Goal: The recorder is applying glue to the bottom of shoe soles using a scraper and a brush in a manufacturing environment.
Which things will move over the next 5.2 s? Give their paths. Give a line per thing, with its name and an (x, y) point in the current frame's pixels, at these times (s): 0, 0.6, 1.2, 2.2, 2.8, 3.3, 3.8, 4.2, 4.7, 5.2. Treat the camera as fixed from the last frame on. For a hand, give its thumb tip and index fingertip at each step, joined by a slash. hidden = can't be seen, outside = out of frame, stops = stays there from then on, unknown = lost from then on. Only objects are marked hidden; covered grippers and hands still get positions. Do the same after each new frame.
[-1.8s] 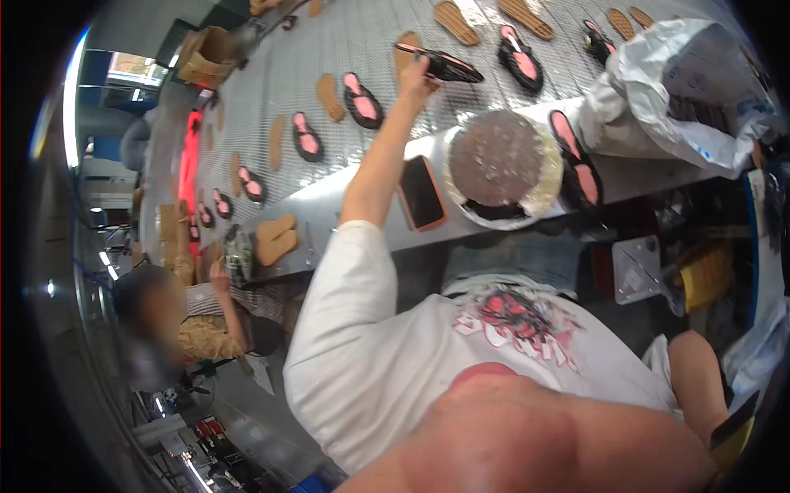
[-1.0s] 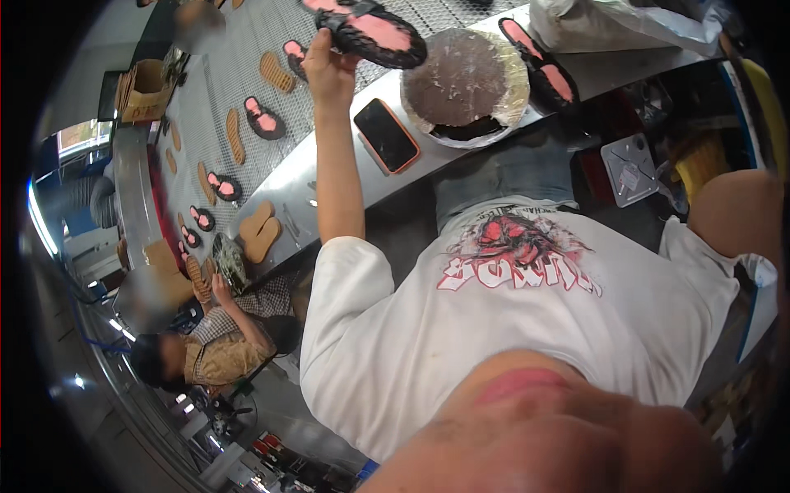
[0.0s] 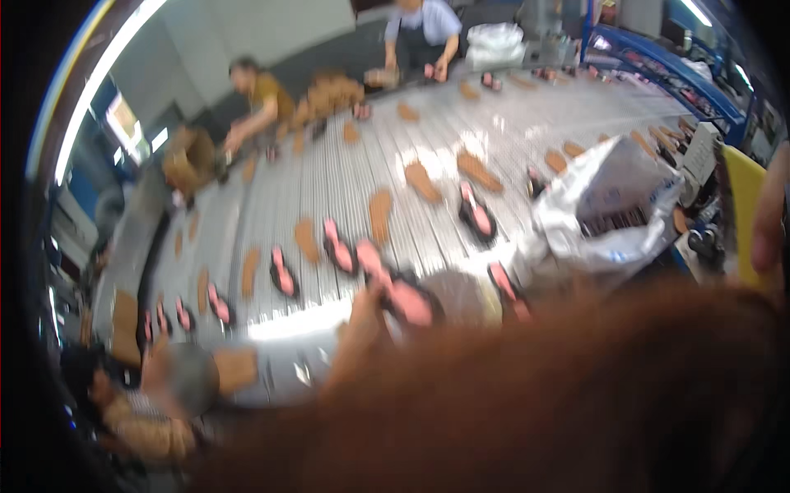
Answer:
black buckled sandal with pink underside: (397, 286) (400, 295) (433, 290) (417, 315) (417, 322) (420, 313) (420, 313) (411, 318) (405, 307) (366, 323)
yellow glue brush: (744, 210) (560, 298) (447, 359) (451, 378) (452, 378) (453, 373) (450, 375) (446, 375) (436, 364) (427, 353)
left hand: (372, 276)/(386, 276) (369, 289)/(380, 286) (410, 338)/(398, 302) (399, 338)/(404, 316) (406, 339)/(405, 326) (400, 331)/(397, 310) (400, 331)/(394, 314) (392, 334)/(400, 327) (394, 350)/(388, 318) (346, 324)/(371, 305)
right hand: (527, 411)/(498, 360) (468, 345)/(491, 257) (429, 335)/(434, 314) (457, 332)/(429, 326) (450, 341)/(427, 332) (454, 335)/(432, 329) (459, 332)/(432, 332) (448, 336)/(425, 333) (415, 351)/(414, 325) (405, 361)/(409, 335)

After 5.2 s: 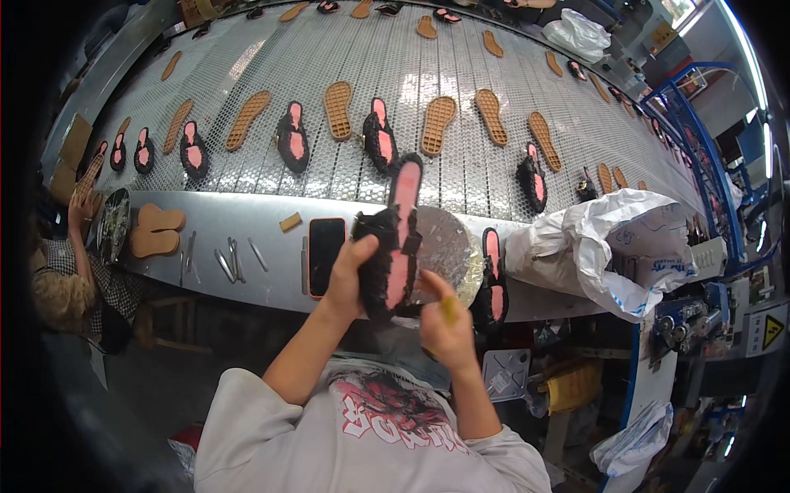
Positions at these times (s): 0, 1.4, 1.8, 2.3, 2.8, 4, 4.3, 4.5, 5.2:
black buckled sandal with pink underside: (391, 244) (351, 284) (368, 292) (354, 280) (341, 275) (343, 300) (276, 283) (219, 282) (206, 313)
yellow glue brush: (447, 308) (440, 300) (408, 352) (392, 356) (391, 351) (415, 325) (367, 331) (322, 273) (250, 252)
left hand: (371, 238)/(401, 222) (326, 254)/(361, 260) (350, 257)/(377, 267) (340, 247)/(361, 254) (320, 240)/(348, 248) (331, 264)/(350, 272) (252, 258)/(287, 264) (190, 273)/(227, 262) (183, 313)/(206, 296)
right hand: (423, 311)/(426, 276) (435, 300)/(427, 293) (400, 344)/(392, 329) (384, 357)/(371, 341) (383, 339)/(378, 327) (407, 320)/(392, 300) (357, 333)/(343, 312) (305, 276)/(293, 267) (256, 265)/(263, 258)

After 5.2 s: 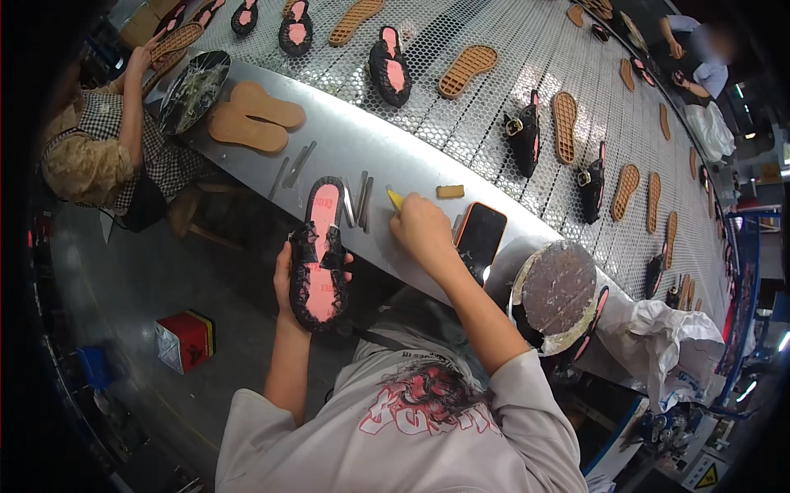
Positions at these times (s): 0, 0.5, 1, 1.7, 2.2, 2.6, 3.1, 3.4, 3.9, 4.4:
black buckled sandal with pink underside: (320, 254) (306, 271) (299, 314) (475, 447) (587, 431) (598, 403) (648, 328) (676, 271) (652, 274) (655, 273)
black buckled sandal with pink underside: (592, 185) (592, 185) (592, 185) (592, 185) (592, 185) (592, 185) (592, 185) (592, 185) (592, 185) (630, 213)
yellow glue brush: (396, 200) (392, 216) (379, 273) (497, 371) (553, 366) (548, 361) (595, 409) (577, 410) (539, 411) (544, 402)
metal shank strip: (387, 200) (392, 202) (393, 239) (442, 254) (514, 256) (510, 260) (538, 206) hidden hidden hidden
left hand: (284, 240)/(329, 233) (272, 249)/(317, 240) (262, 274)/(312, 259) (375, 324)/(426, 298) (484, 313)/(511, 301) (503, 353)/(519, 320) (562, 253)/(567, 244) (650, 223)/(650, 228) (633, 249)/(630, 248) (611, 177)/(603, 174)
right hand: (399, 218)/(410, 214) (401, 230)/(408, 224) (396, 278)/(398, 272) (487, 350)/(506, 337) (533, 359)/(557, 324) (537, 356)/(555, 325) (589, 401)/(587, 404) (571, 405)/(572, 405) (533, 404)/(533, 402) (540, 393)/(537, 389)

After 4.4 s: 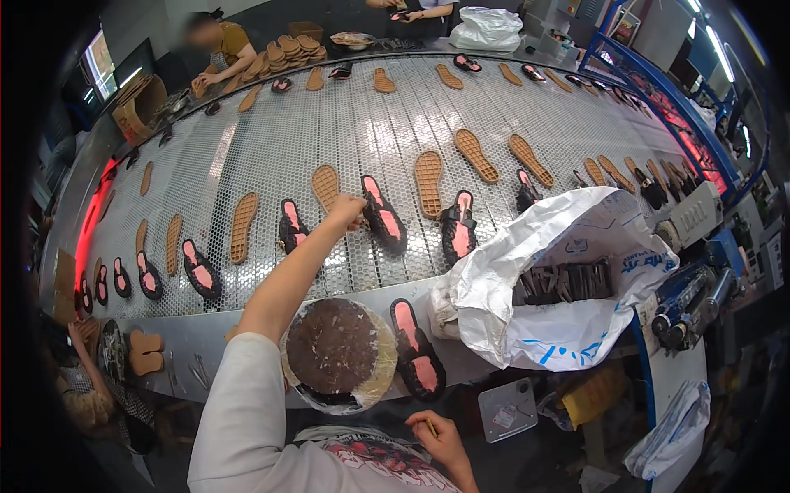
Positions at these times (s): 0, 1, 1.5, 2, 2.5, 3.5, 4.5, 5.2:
black buckled sandal with pink underside: (383, 216) (355, 326) (320, 367) (238, 362) (254, 372) (308, 386) (298, 381) (299, 376)
yellow glue brush: (432, 428) (372, 393) (321, 430) (377, 406) (334, 408) (290, 439) (323, 399) (316, 462)
left hand: (365, 200)/(362, 203) (288, 369)/(282, 349) (270, 431)/(279, 360) (194, 390)/(231, 357) (215, 381)/(244, 368) (267, 380)/(290, 379) (257, 375)/(273, 378) (261, 378)/(281, 367)
right hand: (416, 423)/(410, 421) (325, 409)/(349, 350) (291, 441)/(296, 392) (372, 401)/(372, 397) (331, 413)/(324, 402) (285, 440)/(274, 426) (314, 400)/(313, 388) (312, 457)/(307, 451)

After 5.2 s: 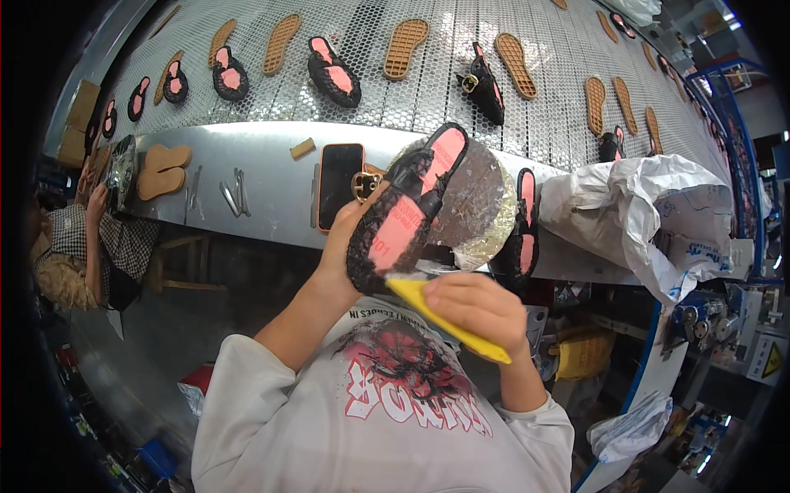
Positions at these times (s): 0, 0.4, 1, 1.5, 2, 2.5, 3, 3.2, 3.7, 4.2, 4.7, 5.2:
black buckled sandal with pink underside: (405, 210) (415, 234) (203, 223) (183, 249) (183, 240) (176, 245) (168, 254) (167, 258) (176, 256) (173, 257) (185, 213) (281, 186)
yellow glue brush: (447, 318) (495, 268) (298, 191) (244, 216) (255, 187) (255, 178) (246, 172) (242, 177) (238, 176) (234, 176) (286, 192) (362, 243)
metal shank strip: hidden hidden hidden (238, 184) (254, 178) (252, 186) (246, 178) (245, 184) (240, 190) (235, 199) (226, 214) (302, 145)
left hand: (382, 194)/(409, 189) (396, 201)/(417, 211) (186, 228)/(215, 204) (171, 260)/(187, 236) (173, 250)/(193, 225) (167, 256)/(187, 231) (161, 263)/(179, 236) (158, 268)/(173, 240) (165, 267)/(175, 246) (162, 274)/(169, 253) (165, 235)/(193, 202) (263, 194)/(307, 167)
right hand: (440, 311)/(440, 302) (489, 265)/(490, 250) (306, 193)/(292, 182) (248, 223)/(248, 202) (265, 193)/(269, 186) (263, 185)/(270, 182) (259, 174)/(261, 170) (256, 175)/(257, 172) (254, 179)/(254, 177) (247, 176)/(248, 173) (248, 209)/(254, 199) (316, 181)/(336, 188)

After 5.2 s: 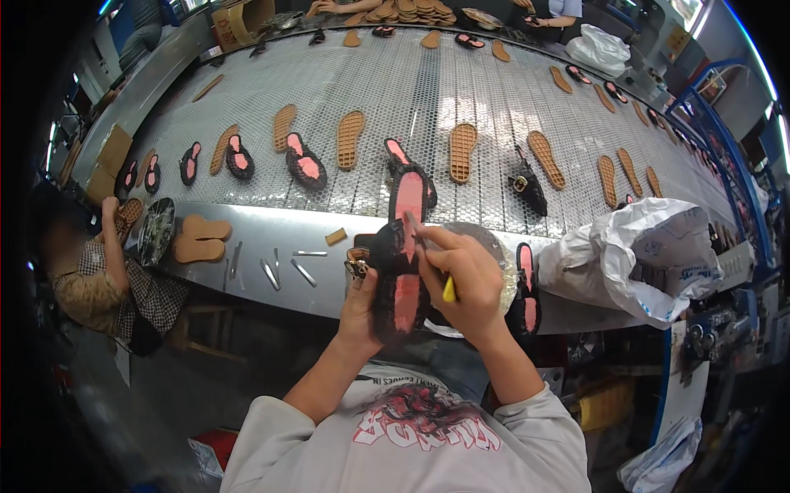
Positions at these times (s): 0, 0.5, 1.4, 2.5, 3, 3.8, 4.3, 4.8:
black buckled sandal with pink underside: (401, 255) (438, 256) (514, 171) (524, 186) stops
black buckled sandal with pink underside: (528, 184) (528, 184) (528, 184) (528, 184) (538, 190) (494, 263) (513, 274) (414, 269)
yellow glue brush: (449, 290) (475, 283) (537, 386) (530, 396) (532, 399) (517, 330) (497, 339) (510, 343)
metal shank strip: (409, 232) (442, 231) hidden hidden hidden hidden hidden hidden
left hand: (362, 264)/(389, 248) (389, 260)/(417, 255) (488, 164)/(495, 162) (508, 163)/(505, 157) (544, 179)/(537, 181) (496, 279)/(492, 262) (474, 317)/(483, 266) (389, 270)/(418, 250)
right hand: (418, 254)/(436, 257) (436, 283)/(448, 247) (530, 371)/(533, 367) (522, 385)/(526, 382) (525, 389)/(529, 385) (471, 332)/(524, 279) (478, 327)/(500, 287) (549, 311)/(503, 301)

